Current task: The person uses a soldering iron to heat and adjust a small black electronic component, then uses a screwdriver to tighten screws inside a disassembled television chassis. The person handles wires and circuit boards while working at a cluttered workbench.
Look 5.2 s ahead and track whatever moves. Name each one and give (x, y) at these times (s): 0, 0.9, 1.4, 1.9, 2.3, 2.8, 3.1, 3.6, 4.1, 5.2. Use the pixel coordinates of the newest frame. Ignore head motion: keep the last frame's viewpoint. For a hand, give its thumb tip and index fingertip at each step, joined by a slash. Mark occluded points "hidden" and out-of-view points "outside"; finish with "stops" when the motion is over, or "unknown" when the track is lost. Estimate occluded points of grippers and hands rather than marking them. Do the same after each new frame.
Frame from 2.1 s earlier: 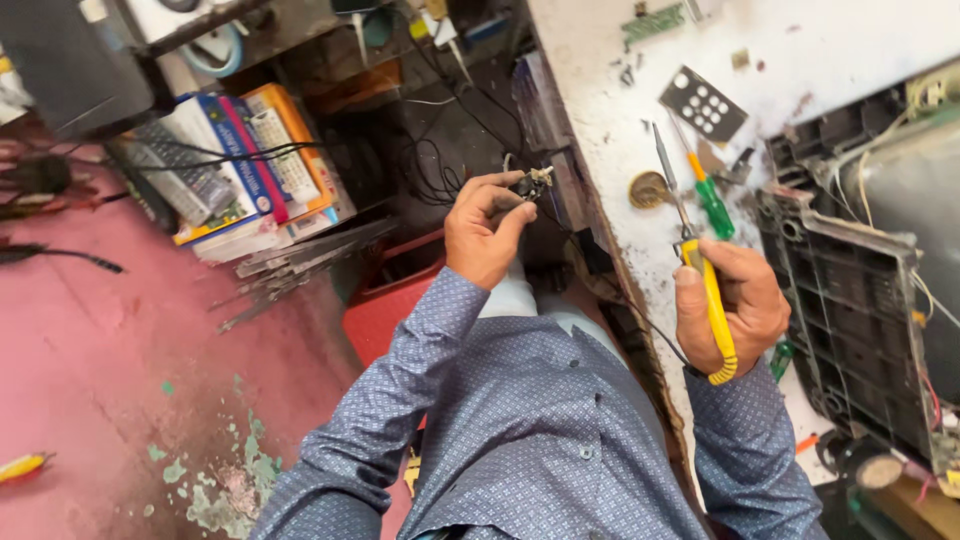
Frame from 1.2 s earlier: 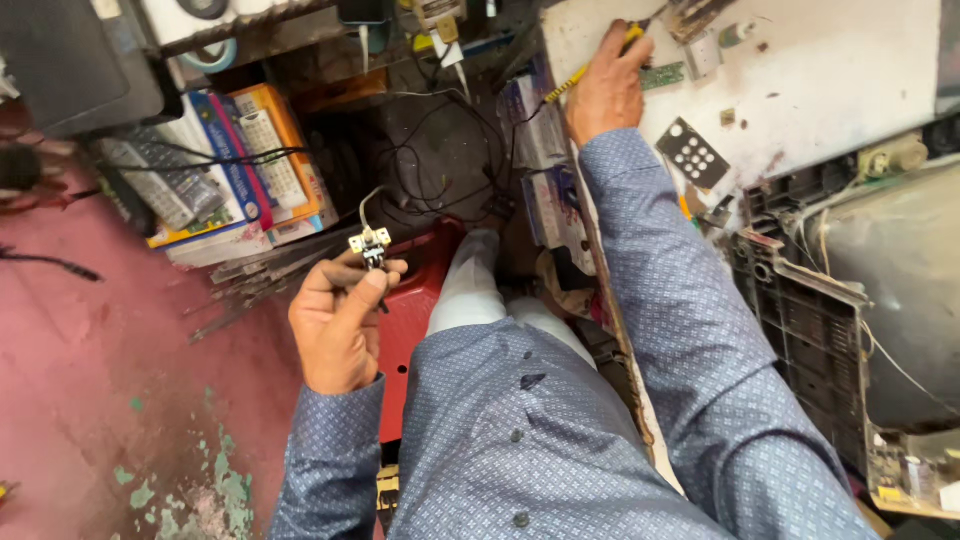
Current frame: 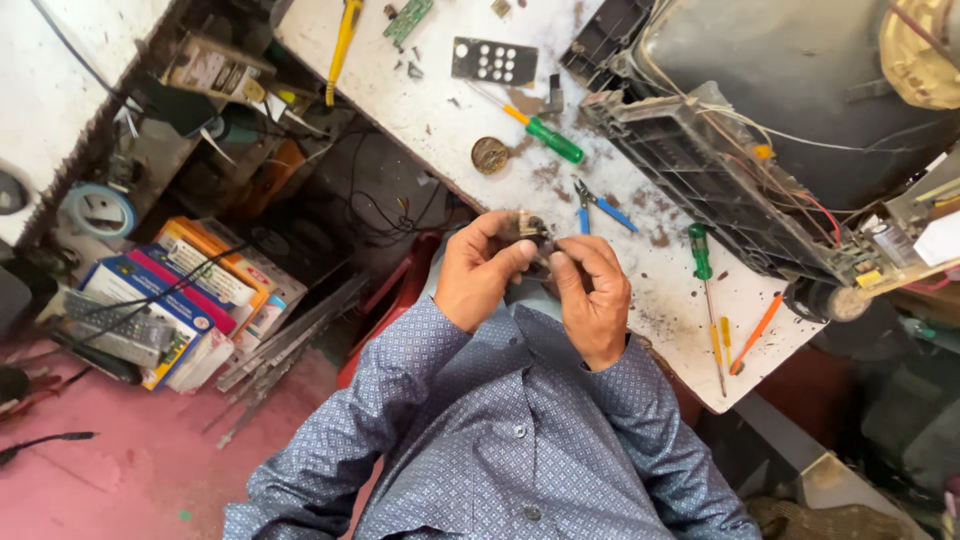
small power switch with black cable: (535, 237) (617, 220) (587, 202) (543, 219) (536, 221) (570, 220) (568, 232) (562, 241) (556, 246) (549, 231)
small black plastic switch cover: (555, 93) (543, 90) (512, 202) (510, 217) (514, 222) (516, 222) (526, 228) (538, 239) (544, 243) (537, 227)
left hand: (530, 248)/(535, 224) (539, 113)/(537, 82) (505, 206)/(515, 183) (487, 202)/(506, 204) (503, 226)/(513, 184) (507, 244)/(509, 199) (521, 258)/(525, 210) (527, 263)/(534, 223) (529, 265)/(536, 224) (522, 244)/(529, 210)
right hand: (558, 257)/(558, 245) (617, 252)/(598, 243) (593, 241)/(568, 231) (554, 254)/(539, 238) (550, 253)/(537, 234) (591, 251)/(571, 245) (595, 262)/(577, 253) (588, 271)/(570, 261) (579, 276)/(560, 269) (576, 256)/(556, 262)

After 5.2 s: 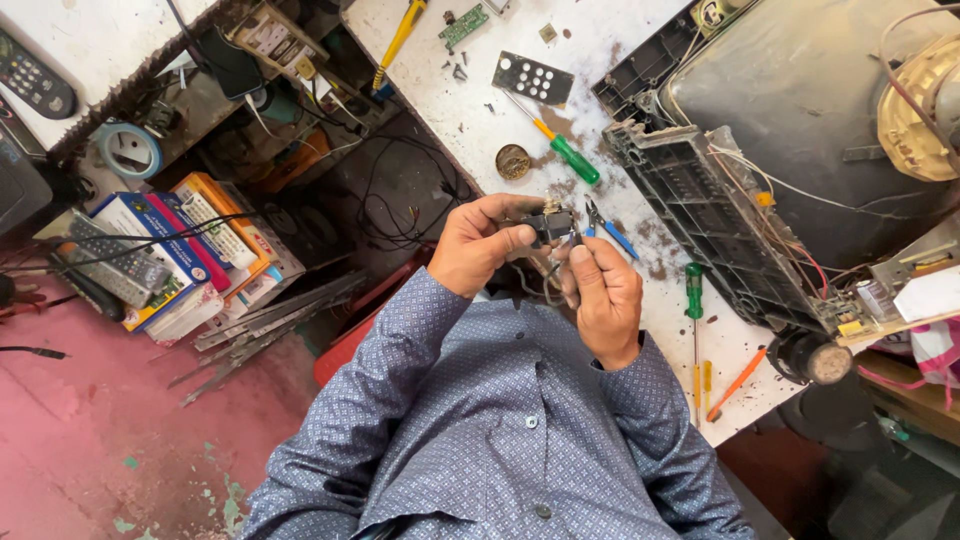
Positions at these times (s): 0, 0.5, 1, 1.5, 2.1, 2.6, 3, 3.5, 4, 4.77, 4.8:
small power switch with black cable: (558, 224) (559, 223) (577, 242) (572, 254) (560, 256) (559, 257) (557, 258) (536, 233) (517, 223) (509, 221) (509, 221)
small black plastic switch cover: (545, 226) (547, 225) (561, 243) (556, 250) (548, 255) (548, 256) (550, 260) (537, 236) (516, 227) (509, 222) (509, 223)
left hand: (530, 232)/(542, 203) (532, 232)/(542, 202) (545, 259)/(557, 221) (545, 266)/(556, 232) (536, 273)/(550, 239) (541, 267)/(543, 234) (540, 267)/(547, 245) (535, 258)/(538, 212) (525, 240)/(526, 206) (497, 220)/(511, 202) (497, 220)/(511, 202)
right hand: (580, 250)/(559, 254) (577, 254)/(555, 260) (582, 261)/(576, 239) (577, 273)/(574, 252) (561, 279)/(564, 255) (562, 279)/(576, 254) (559, 287)/(563, 272) (546, 261)/(551, 247) (541, 263)/(551, 239) (523, 260)/(523, 268) (523, 259)/(523, 269)

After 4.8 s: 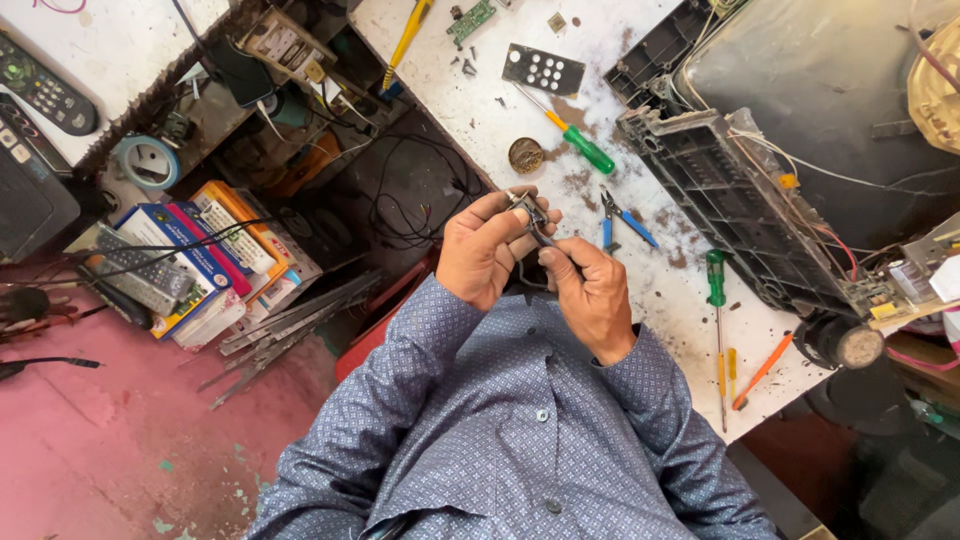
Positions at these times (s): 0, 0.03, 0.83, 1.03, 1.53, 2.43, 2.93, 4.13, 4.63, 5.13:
small power switch with black cable: (530, 213) (529, 213) (531, 214) (535, 221) (540, 255) (597, 243) (606, 219) (582, 240) (574, 241) (575, 244)
small black plastic switch cover: (530, 214) (529, 215) (531, 211) (535, 218) (541, 253) (600, 242) (605, 222) (578, 244) stops
long green-handled screwdriver with yellow sleeve: (718, 322) (718, 322) (718, 322) (718, 322) (718, 322) (718, 322) (718, 322) outside (934, 366) (864, 293)
left hand: (518, 213)/(530, 194) (517, 212)/(530, 194) (513, 212)/(538, 189) (516, 221)/(543, 197) (520, 259)/(547, 229) (577, 235)/(604, 210) (594, 218)/(621, 208) (575, 235)/(584, 234) (573, 238)/(584, 225) (567, 240)/(583, 234)
right hand: (547, 251)/(547, 260) (546, 251)/(546, 261) (589, 244)/(581, 233) (591, 252)/(583, 241) (602, 292)/(594, 278) (598, 302)/(639, 257) (652, 333)/(661, 328) outside/(878, 530) (867, 333)/(899, 335) (824, 283)/(835, 274)

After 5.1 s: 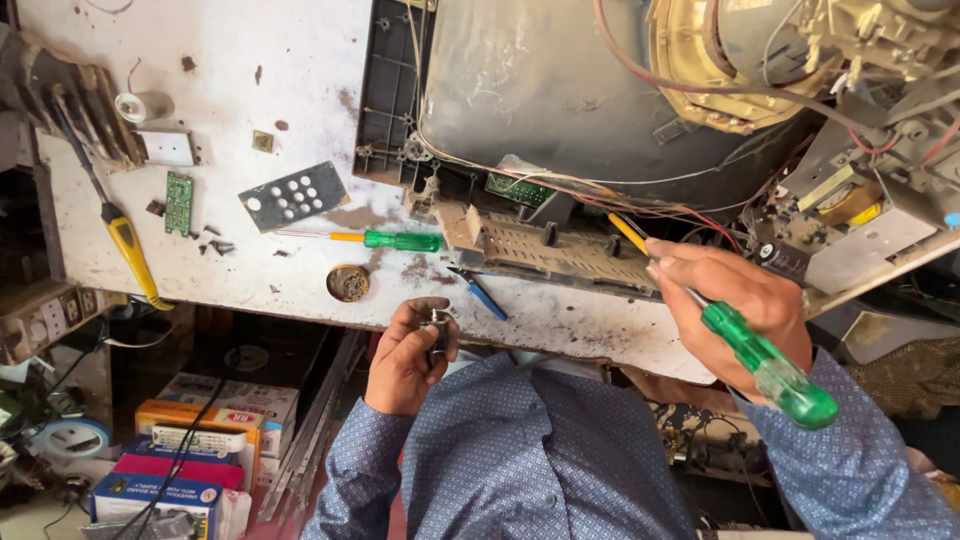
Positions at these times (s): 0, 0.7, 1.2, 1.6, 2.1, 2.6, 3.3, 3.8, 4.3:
small power switch with black cable: (439, 324) (452, 341) (520, 358) (519, 367) (518, 379) (535, 359) (570, 367) (520, 430) (662, 414)
small black plastic switch cover: (439, 330) hidden hidden hidden hidden (535, 361) (567, 365) (520, 430) (665, 411)
long green-handled screwdriver with yellow sleeve: (698, 300) (769, 388) (747, 442) (775, 483) (608, 301) (620, 328) stops
left hand: (428, 332)/(440, 304) (450, 344)/(466, 311) (533, 349)/(547, 325) (509, 350)/(516, 350) (494, 353)/(514, 360) (514, 340)/(527, 340) (427, 308)/(427, 286) (466, 394)/(492, 360) (585, 452)/(622, 409)
right hand: (663, 281)/(667, 267) (730, 361)/(745, 343) (767, 426)/(751, 395) (723, 452)/(727, 446) (615, 317)/(626, 306) (546, 387)/(545, 378) (579, 408)/(573, 390) (559, 469)/(532, 469) (701, 479)/(698, 447)

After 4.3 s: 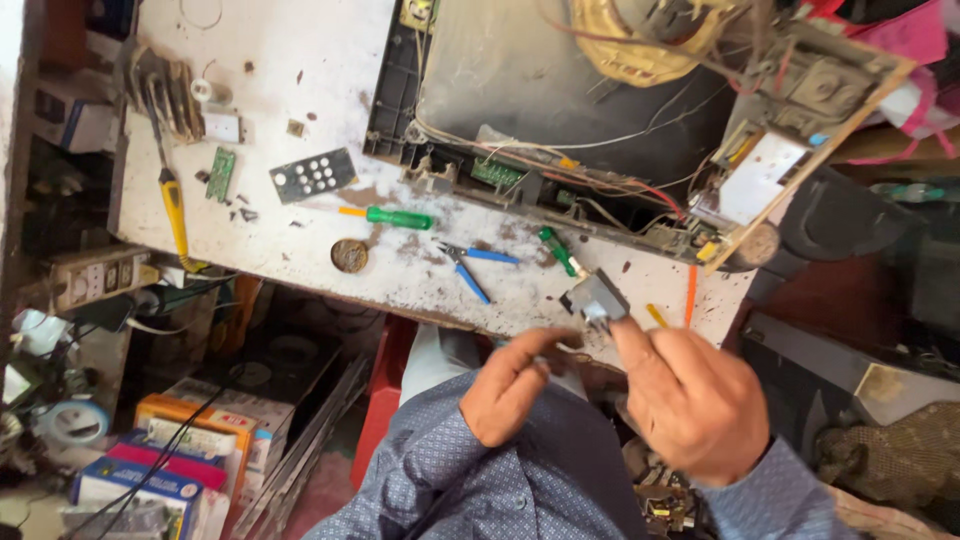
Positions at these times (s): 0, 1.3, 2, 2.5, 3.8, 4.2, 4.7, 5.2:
small power switch with black cable: (594, 297) (588, 277) (502, 294) (427, 339) (468, 313) (480, 311) (502, 305) (512, 296)
small black plastic switch cover: (597, 294) (586, 272) (499, 291) (424, 336) (464, 311) (476, 308) (498, 302) (507, 293)
long green-handled screwdriver with yellow sleeve: (561, 253) (561, 253) (561, 253) (561, 253) (561, 253) (561, 253) (584, 286) (817, 379)
left hand: (543, 371)/(577, 336) (564, 291)/(578, 253) (492, 299)/(496, 278) (427, 346)/(425, 318) (468, 326)/(459, 299) (478, 326)/(470, 301) (494, 320)/(500, 288) (495, 308)/(504, 275)
right hand: (631, 361)/(621, 316) (617, 328)/(616, 302) (616, 302)/(620, 292) (435, 256)/(439, 246) (484, 301)/(485, 299) (542, 295)/(537, 292) (591, 305)/(600, 300) (816, 415)/(807, 402)

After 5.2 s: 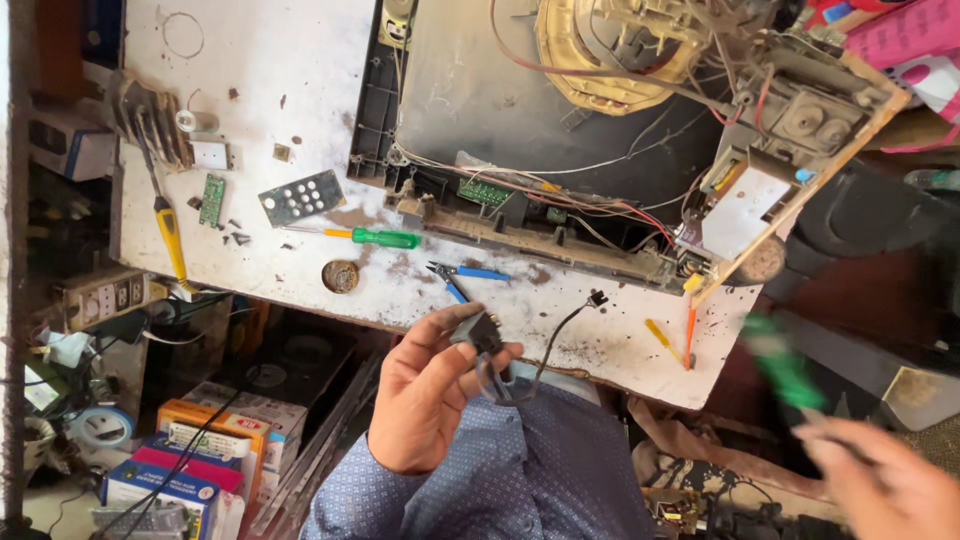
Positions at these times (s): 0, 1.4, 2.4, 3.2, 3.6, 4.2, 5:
small power switch with black cable: (482, 333) (565, 212) (552, 213) hidden hidden hidden hidden
small black plastic switch cover: (477, 330) (562, 209) hidden hidden hidden hidden hidden
long green-handled screwdriver with yellow sleeve: (810, 415) (630, 275) (629, 279) (717, 405) (572, 378) (624, 310) (660, 289)
large TV circuit board with metal heat sink: (780, 168) (780, 168) (780, 168) (780, 168) (780, 168) (735, 186) (774, 169)
left hand: (463, 347)/(475, 311) (559, 216)/(561, 199) (553, 227)/(560, 197) (527, 214)/(523, 213) stops
right hand: (815, 448)/(807, 433) (593, 278)/(632, 251) (619, 288)/(633, 257) (701, 397)/(721, 390) (582, 386)/(586, 387) (711, 310)/(687, 302) (586, 340)/(610, 310)

